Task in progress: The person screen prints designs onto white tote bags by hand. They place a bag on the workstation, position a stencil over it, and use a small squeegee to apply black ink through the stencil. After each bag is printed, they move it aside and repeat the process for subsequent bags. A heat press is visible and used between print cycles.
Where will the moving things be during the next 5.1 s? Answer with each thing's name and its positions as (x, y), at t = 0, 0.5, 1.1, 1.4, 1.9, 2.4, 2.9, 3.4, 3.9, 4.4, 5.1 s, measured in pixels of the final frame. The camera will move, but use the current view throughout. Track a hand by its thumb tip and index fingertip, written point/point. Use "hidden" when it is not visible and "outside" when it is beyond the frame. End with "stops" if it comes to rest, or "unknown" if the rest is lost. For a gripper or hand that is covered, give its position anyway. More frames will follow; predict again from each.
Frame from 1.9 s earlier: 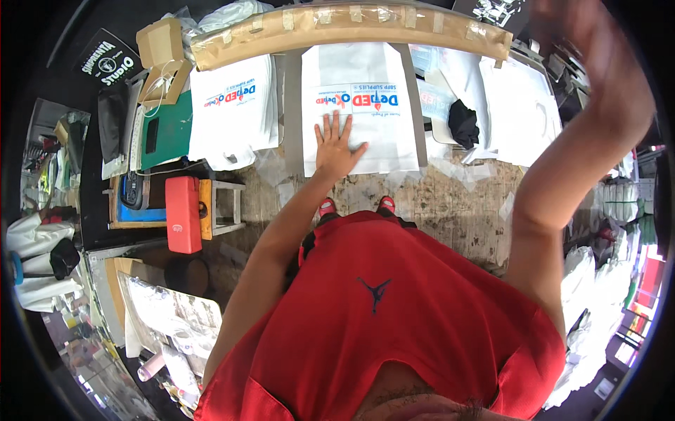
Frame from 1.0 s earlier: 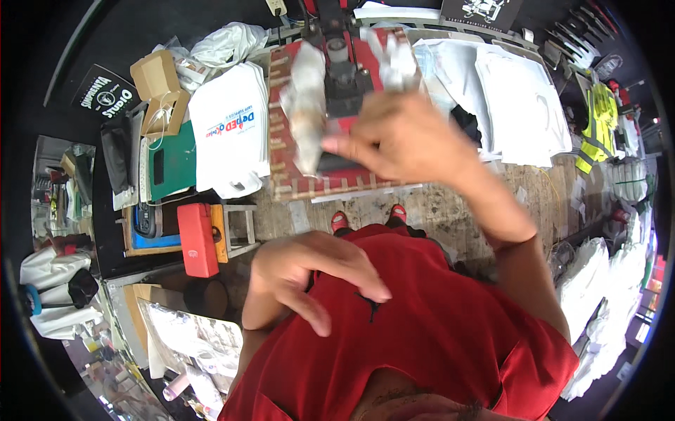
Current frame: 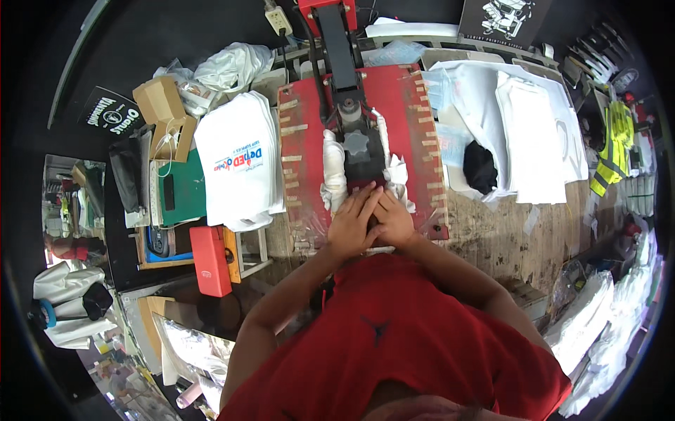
red heat press lid with handle: (361, 153) (364, 161) (360, 168) (370, 161) (370, 161) (370, 161) (370, 161) (370, 161) (370, 161) (362, 160) (364, 165)
black cloth wad: (480, 167) (480, 167) (480, 167) (480, 162) (486, 170) (469, 233) (430, 252) (408, 261) (410, 252) (362, 231) (363, 222)
left hand: (387, 228)/(378, 188) (381, 214)/(375, 189) (363, 143)/(344, 131) (353, 132)/(348, 119) (349, 135)/(342, 126) (439, 246)/(463, 217) (427, 283)/(450, 227) (409, 275)/(423, 228) (410, 258)/(414, 226) (360, 138)/(328, 121) (356, 126)/(342, 127)
right hand: (369, 222)/(366, 200) (372, 213)/(367, 204) (403, 191)/(400, 191) (466, 174)/(482, 156) (481, 181)/(489, 174) (477, 243)/(472, 215) (437, 234)/(435, 219) (422, 228)/(405, 230) (434, 227)/(399, 226) (353, 237)/(357, 211) (352, 228)/(360, 202)

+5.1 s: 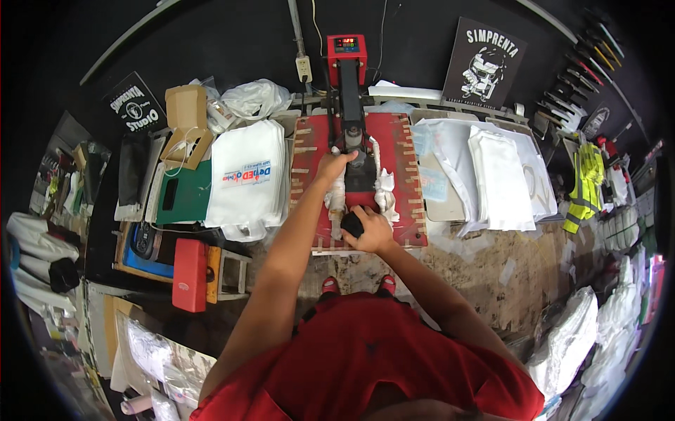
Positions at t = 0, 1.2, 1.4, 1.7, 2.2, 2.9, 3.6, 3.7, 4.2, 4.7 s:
red heat press lid with handle: (359, 177) (354, 187) (353, 185) (353, 185) (377, 182) (354, 178) stops
black cloth wad: (353, 224) (355, 221) (360, 220) (425, 231) (425, 301) (404, 275) (385, 217) (385, 218) (387, 225) (379, 220)
left hand: (354, 151)/(341, 155) (346, 278)/(349, 284) (350, 285)/(350, 286) (371, 233)/(364, 217) (403, 139)/(401, 132) (367, 281)/(372, 272) (364, 271)/(363, 264) (368, 267)/(366, 258) (361, 265)/(358, 252) (350, 271)/(348, 254)
right hand: (343, 230)/(352, 208) (348, 228)/(356, 203) (355, 226)/(360, 196) (428, 257)/(411, 204) (410, 322)/(403, 294) (393, 276)/(399, 262) (380, 216)/(384, 206) (378, 209)/(381, 197) (385, 218)/(384, 204) (353, 221)/(349, 209)

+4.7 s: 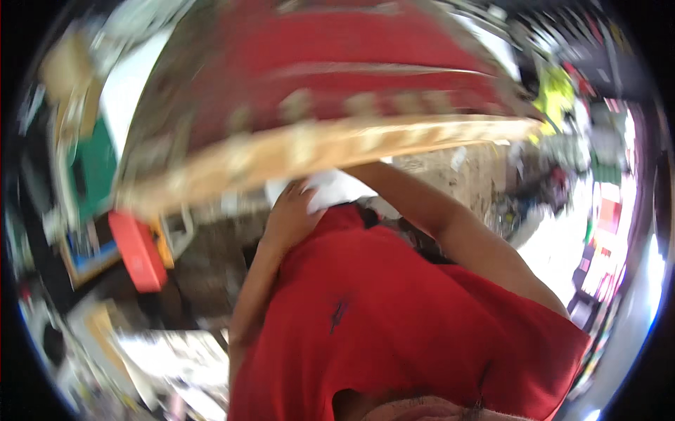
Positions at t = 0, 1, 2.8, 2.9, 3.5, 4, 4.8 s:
black cloth wad: (351, 137) (327, 130) (364, 120) (362, 94) (343, 105) (360, 98) (352, 105)
left hand: (321, 207)/(314, 184) (315, 198)/(305, 174) (310, 195)/(299, 170) (308, 189)/(297, 166) (290, 170)/(270, 150) (284, 169)/(268, 149) (283, 164)/(272, 149)
right hand: (311, 137)/(304, 121) (329, 134)/(319, 125) (366, 125)/(359, 119) (366, 99)/(360, 93) (338, 112)/(329, 105) (354, 99)/(347, 84) (344, 118)/(343, 98)

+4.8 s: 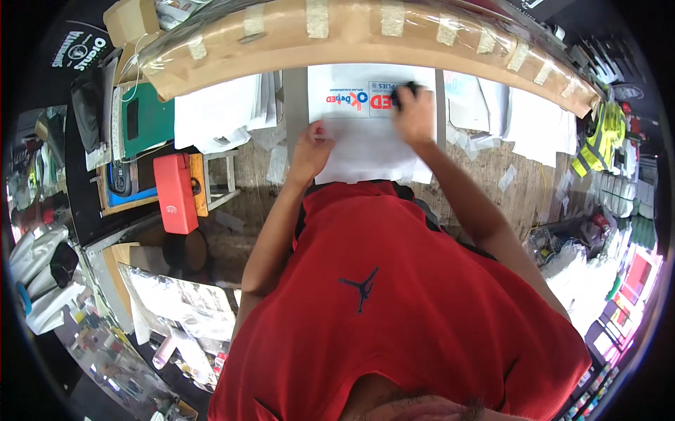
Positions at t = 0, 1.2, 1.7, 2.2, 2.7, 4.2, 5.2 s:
black cloth wad: (405, 95) (371, 75) (380, 71) (336, 87) (338, 73) (334, 98) (395, 82)
left hand: (330, 138)/(322, 124) (323, 138)/(322, 125) (324, 138)/(322, 125) (320, 141)/(314, 129) (319, 152)/(316, 140) (320, 143)/(312, 124) (323, 141)/(313, 125)
right hand: (395, 106)/(397, 87) (360, 87)/(361, 73) (367, 78)/(371, 65) (336, 95)/(330, 87) (342, 75)/(333, 73) (339, 112)/(332, 98) (400, 95)/(391, 83)

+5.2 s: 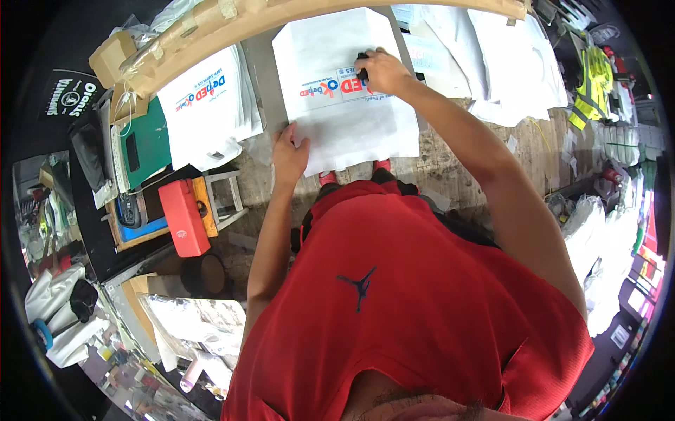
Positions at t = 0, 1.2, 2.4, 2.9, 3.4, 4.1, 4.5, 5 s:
white tote bag: (346, 93) (299, 99) (203, 105) (207, 113) stops
black cloth wad: (364, 68) (461, 74) stops
white tote bag: (513, 63) (513, 63) (513, 63) (513, 63) (514, 54) (554, 86) (397, 85) (340, 90)
left hand: (305, 136)/(294, 124) (271, 131)/(274, 130) (192, 147)/(195, 154) (251, 168)/(253, 171) (351, 172)/(345, 183) (480, 94)/(476, 106) (350, 114)/(350, 120) (280, 99)/(297, 98)
right hand: (369, 78)/(358, 70) (381, 136)/(378, 140) (394, 179)/(403, 185) (496, 111)/(511, 97) (501, 101)/(502, 93) (506, 133)/(501, 118) (440, 121)/(441, 125) (410, 132)/(423, 134)

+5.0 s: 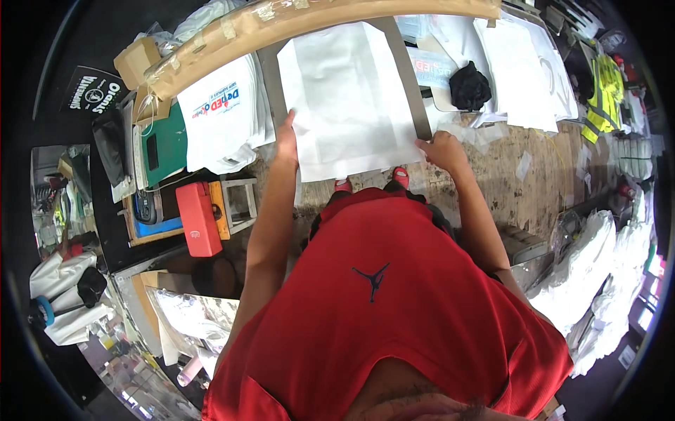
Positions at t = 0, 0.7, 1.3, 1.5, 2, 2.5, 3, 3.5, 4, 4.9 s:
white tote bag: (348, 100) (349, 85) (350, 92) (353, 94) (351, 103) stops
logo transfer film: (430, 67) (430, 67) (430, 67) (430, 67) (431, 69) (431, 66) (427, 55) (344, 85) stops
left hand: (294, 106)/(311, 107) (300, 94)/(290, 95) (299, 107)/(289, 103) (295, 109)/(286, 105) (339, 114)/(327, 96) (374, 157)/(384, 122) (374, 159)/(381, 126) (382, 153)/(377, 121) (370, 121)/(350, 95) (364, 118)/(341, 93)
right hand: (416, 143)/(430, 146) (412, 117)/(420, 114) (413, 129)/(420, 124) (411, 127)/(419, 125) (423, 84)/(419, 67) (428, 83)/(425, 77) (437, 38)/(434, 29) (345, 64)/(345, 63) (360, 57)/(351, 47) (369, 116)/(389, 87)

